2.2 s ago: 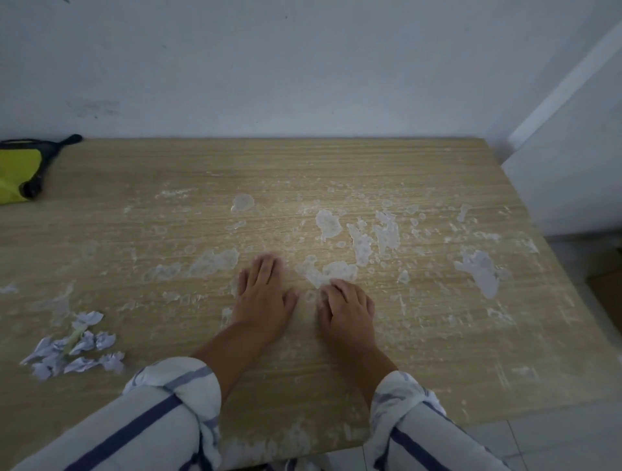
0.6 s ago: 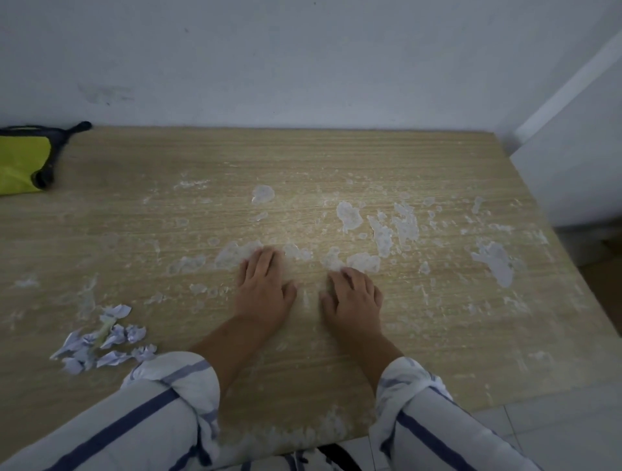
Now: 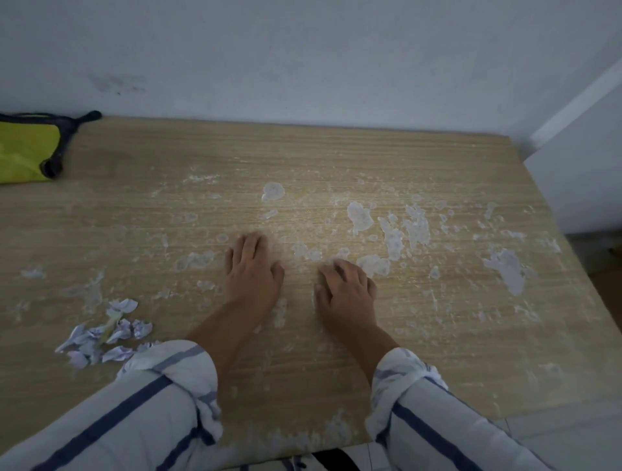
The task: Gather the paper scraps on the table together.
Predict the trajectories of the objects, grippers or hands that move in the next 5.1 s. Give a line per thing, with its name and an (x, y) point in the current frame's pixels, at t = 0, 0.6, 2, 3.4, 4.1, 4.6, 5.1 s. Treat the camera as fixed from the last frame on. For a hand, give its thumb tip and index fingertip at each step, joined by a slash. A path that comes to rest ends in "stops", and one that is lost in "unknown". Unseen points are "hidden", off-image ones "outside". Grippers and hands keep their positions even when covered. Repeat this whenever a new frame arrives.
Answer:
crumpled white paper scraps: (105, 335) (105, 335) (105, 335) (105, 335) (105, 335) (105, 335) (138, 321)
left hand: (279, 258)/(262, 231) (327, 301)/(319, 264) (410, 307)/(390, 273) (405, 270)/(403, 268) (368, 283)/(368, 285) (209, 307)/(208, 301) (110, 333)/(105, 331)
right hand: (320, 283)/(321, 266) (344, 297)/(348, 278) (418, 283)/(423, 265) (409, 279)/(404, 273) (371, 283)/(364, 281) (224, 303)/(222, 305) (132, 335)/(135, 342)

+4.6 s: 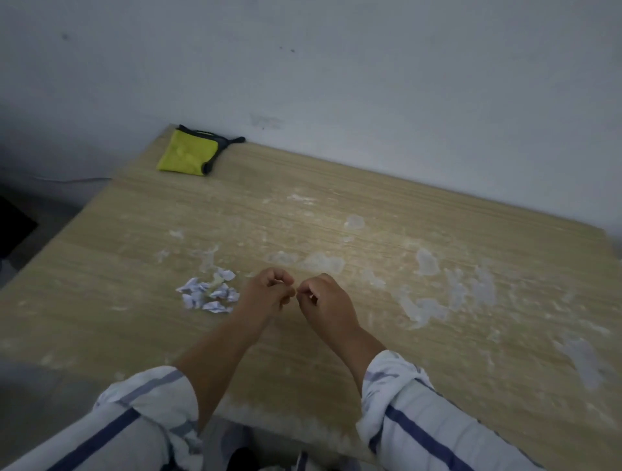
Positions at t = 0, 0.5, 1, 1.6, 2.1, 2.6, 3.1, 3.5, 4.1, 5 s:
crumpled white paper scraps: (210, 291) (227, 290) (227, 282) (208, 286) stops
left hand: (289, 292)/(291, 286) (216, 287)/(214, 285) (212, 278)/(210, 276) (228, 274)/(237, 265) (342, 301)/(342, 278) (368, 257)/(368, 236) (379, 239)/(376, 225) (377, 236)/(372, 223) (375, 226)/(374, 225) (365, 234)/(367, 233)
right hand: (300, 293)/(298, 295) (230, 295)/(227, 302) (221, 290)/(221, 288) (270, 306)/(276, 294) (349, 299)/(357, 285) (373, 259)/(379, 249) (381, 243)/(387, 231) (383, 229)/(381, 229) (388, 232)/(389, 236) (391, 241)/(389, 246)

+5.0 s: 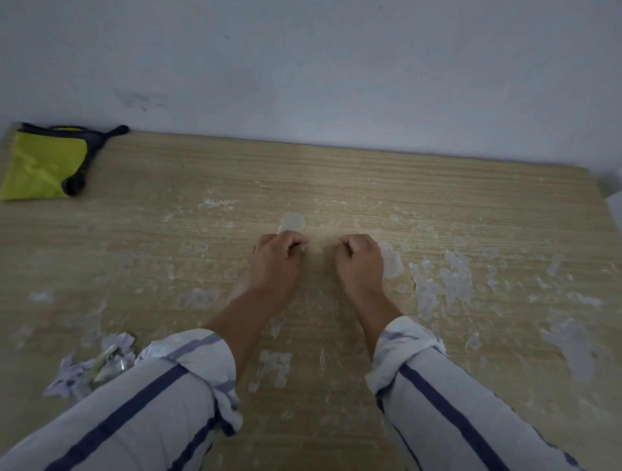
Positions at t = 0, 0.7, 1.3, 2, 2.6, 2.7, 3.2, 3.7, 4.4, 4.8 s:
crumpled white paper scraps: (95, 368) (95, 368) (95, 368) (95, 364) (120, 368) (113, 366) (106, 365) (98, 358) (95, 337) (99, 328)
left hand: (303, 244)/(306, 241) (213, 314)/(222, 309) (87, 358)/(84, 346) (78, 363)/(86, 348) (77, 360)/(86, 351) (68, 359)/(83, 347) (62, 392)/(72, 358) (70, 380)/(86, 353) (67, 381)/(94, 353) (59, 359)/(78, 312)
right hand: (339, 243)/(338, 249) (235, 304)/(239, 283) (102, 351)/(98, 333) (87, 360)/(84, 346) (114, 370)/(127, 317) (115, 398)/(122, 326) (110, 390)/(122, 323) (86, 398)/(95, 325) (80, 370)/(78, 352) (97, 323)/(96, 331)

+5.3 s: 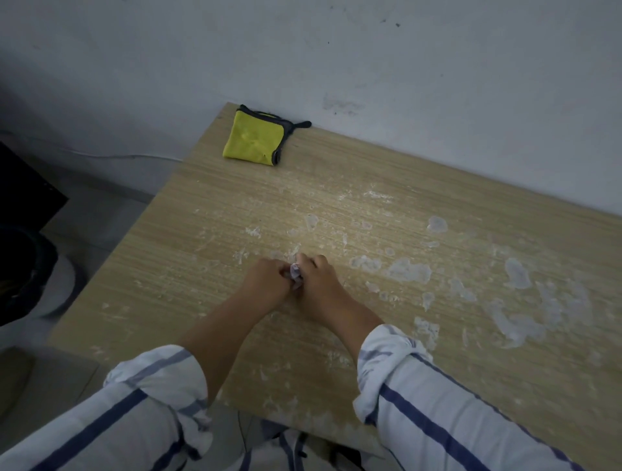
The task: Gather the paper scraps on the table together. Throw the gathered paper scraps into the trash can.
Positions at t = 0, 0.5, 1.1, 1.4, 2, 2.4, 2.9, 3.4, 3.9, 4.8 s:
crumpled white paper scraps: (294, 273) (295, 277) (311, 267) (312, 278) (310, 291) (312, 278) (351, 282) (511, 338) outside outside
left hand: (293, 281)/(300, 282) (292, 271)/(297, 277) (313, 269)/(306, 269) (311, 280)/(307, 277) (309, 289)/(305, 287) (312, 275)/(309, 277) (346, 274)/(342, 277) (485, 322)/(488, 328) outside outside
right hand: (294, 286)/(297, 255) (297, 279)/(295, 280) (306, 266)/(301, 266) (308, 284)/(300, 277) (308, 296)/(298, 283) (309, 282)/(301, 284) (346, 284)/(342, 292) (483, 332)/(483, 343) outside outside

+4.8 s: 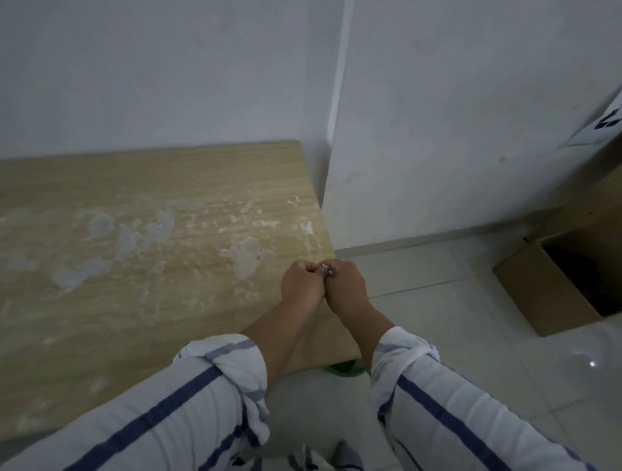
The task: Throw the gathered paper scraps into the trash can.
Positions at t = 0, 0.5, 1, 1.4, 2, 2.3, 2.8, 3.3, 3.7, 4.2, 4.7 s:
crumpled white paper scraps: (328, 269) (377, 288) (362, 323) (355, 334) (353, 341) stops
left hand: (326, 262)/(323, 269) (361, 287)/(365, 278) (348, 288)/(346, 266) (349, 282)/(331, 251) (352, 282)/(334, 251) (353, 281)/(335, 251) (352, 282)/(335, 251) (351, 283)/(335, 252) (347, 285)/(335, 253) (351, 289)/(345, 259) (355, 286)/(346, 259)
right hand: (328, 274)/(317, 274) (374, 290)/(367, 285) (363, 322)/(360, 320) (357, 324)/(358, 326) (359, 323)/(360, 328) (361, 325)/(361, 329) (357, 325)/(354, 327) (362, 342)/(353, 335) (360, 350)/(357, 344) (371, 351)/(369, 344) (361, 344)/(361, 339)

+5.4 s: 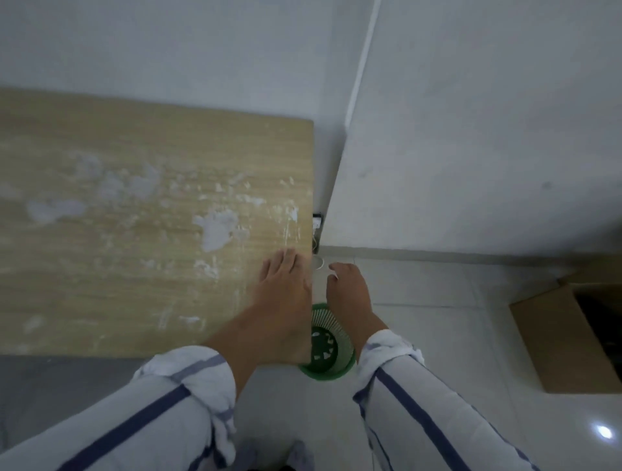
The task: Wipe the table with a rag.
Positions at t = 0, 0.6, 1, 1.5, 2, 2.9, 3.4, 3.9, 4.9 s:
left hand: (305, 274)/(299, 246) (168, 171)/(151, 142) (10, 113)/(3, 87) outside outside outside outside outside outside
right hand: (336, 275)/(331, 266) (197, 173)/(197, 162) (45, 110)/(52, 100) outside outside outside outside outside outside

